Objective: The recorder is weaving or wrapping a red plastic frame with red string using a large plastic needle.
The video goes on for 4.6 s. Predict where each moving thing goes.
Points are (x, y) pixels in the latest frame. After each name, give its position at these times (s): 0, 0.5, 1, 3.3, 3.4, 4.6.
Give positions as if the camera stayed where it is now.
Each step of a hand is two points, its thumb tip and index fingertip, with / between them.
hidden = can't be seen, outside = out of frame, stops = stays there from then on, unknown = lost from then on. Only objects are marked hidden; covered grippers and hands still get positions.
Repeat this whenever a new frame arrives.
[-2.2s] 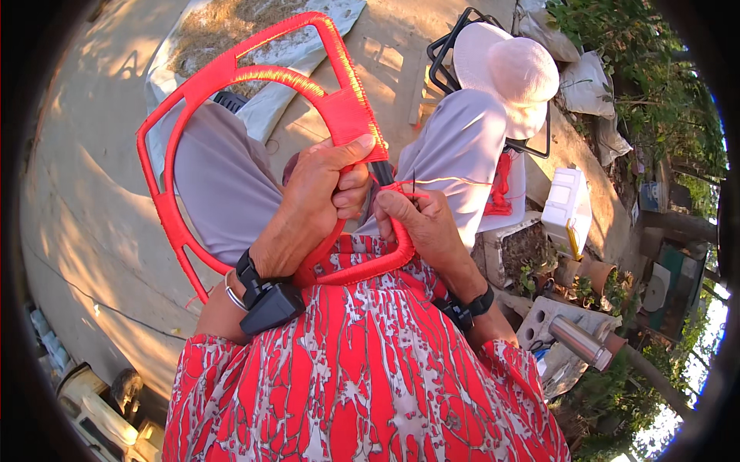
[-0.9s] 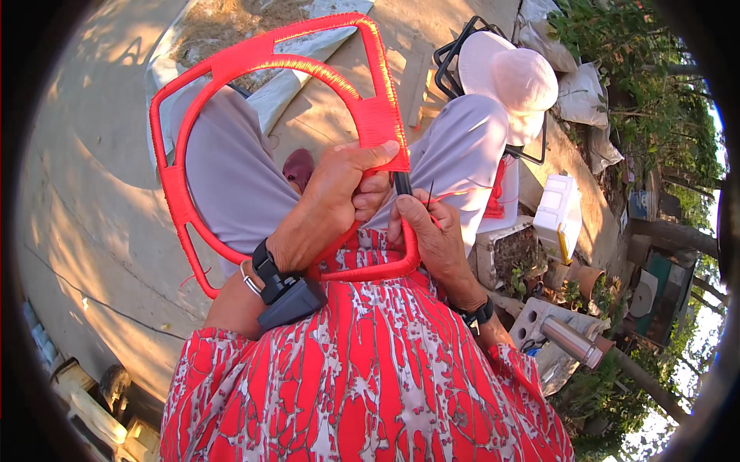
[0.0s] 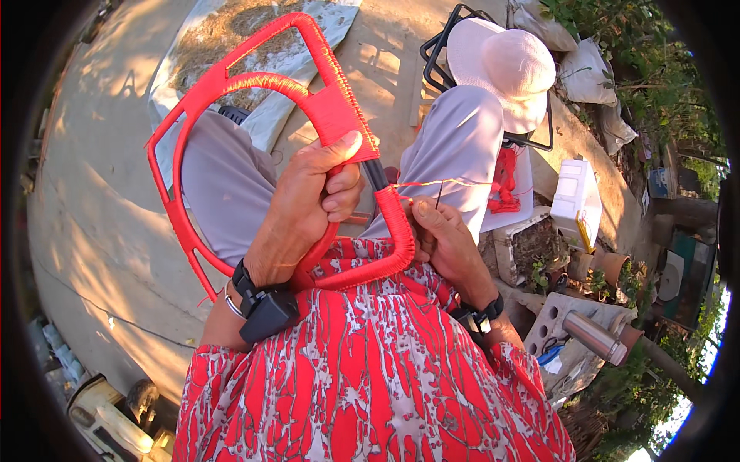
red string-wrapped frame: (275, 164) (283, 160) (283, 149) (292, 158) (290, 159) (285, 170)
weaving needle tool: (438, 198) (442, 198) (423, 185) (455, 250) (455, 249) (472, 224)
red string strand: (425, 185) (420, 199) (426, 193) (423, 234) (422, 232) (437, 222)
left hand: (351, 134)/(357, 151) (358, 136)/(365, 154) (361, 168)/(367, 158) (379, 189)/(380, 183) (382, 193)/(380, 183) (397, 233)/(386, 199)
right hand: (424, 201)/(398, 212) (410, 211)/(403, 203) (407, 203)/(383, 210) (413, 257)/(422, 246) (411, 250)/(420, 241) (422, 232)/(425, 240)

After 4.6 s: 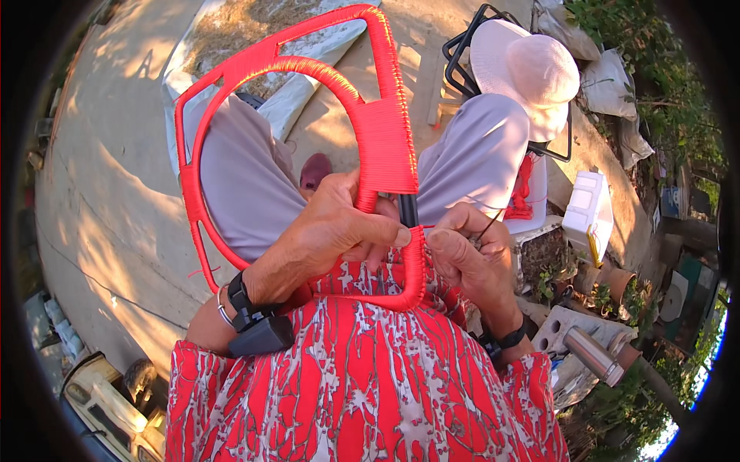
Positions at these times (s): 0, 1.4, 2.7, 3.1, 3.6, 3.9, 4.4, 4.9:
red string-wrapped frame: (298, 165) (301, 159) (293, 137) (292, 152) (286, 166) (276, 155) (275, 142) (286, 110)
weaving needle tool: (483, 233) (461, 235) hidden (437, 187) (439, 195) hidden hidden hidden
red string strand: (449, 229) (440, 210) (409, 200) (430, 173) (428, 201) (428, 199) (429, 196) (456, 180)
left hand: (407, 237)/(399, 201) (398, 193)/(392, 210) (381, 160)/(383, 179) (400, 168)/(391, 183) (396, 175)/(380, 185) (402, 165)/(389, 169) (402, 158)/(393, 163) (411, 174)/(400, 170)
right hand: (433, 238)/(435, 246) (416, 236)/(413, 242) (429, 209)/(418, 218) (415, 188)/(404, 200) (404, 199)/(407, 212) (408, 191)/(407, 196) (463, 170)/(451, 164) (519, 171)/(510, 168)

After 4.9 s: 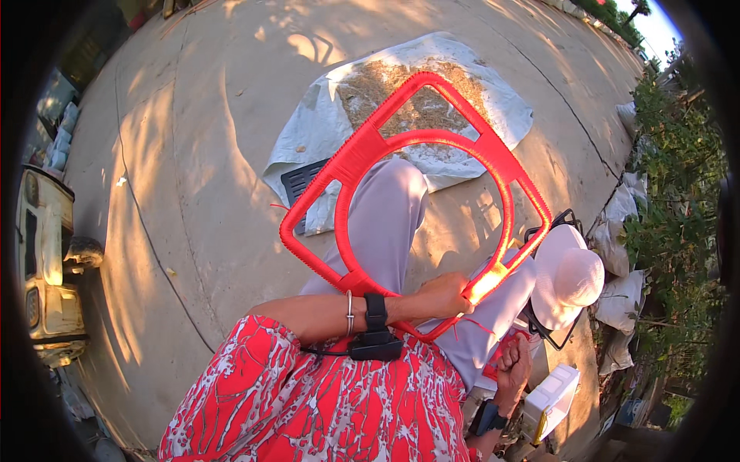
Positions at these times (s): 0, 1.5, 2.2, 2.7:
red string-wrapped frame: (419, 208) (459, 247) (457, 253) (432, 234)
red string strand: (481, 327) (416, 317) (436, 327) (468, 324)
left hand: (469, 308)/(461, 301) (478, 301)/(468, 298) (474, 303)/(461, 301) (457, 254)/(449, 263)
right hand: (527, 341)/(522, 336) (469, 358)/(470, 356) (492, 350)/(495, 343) (535, 381)/(530, 386)

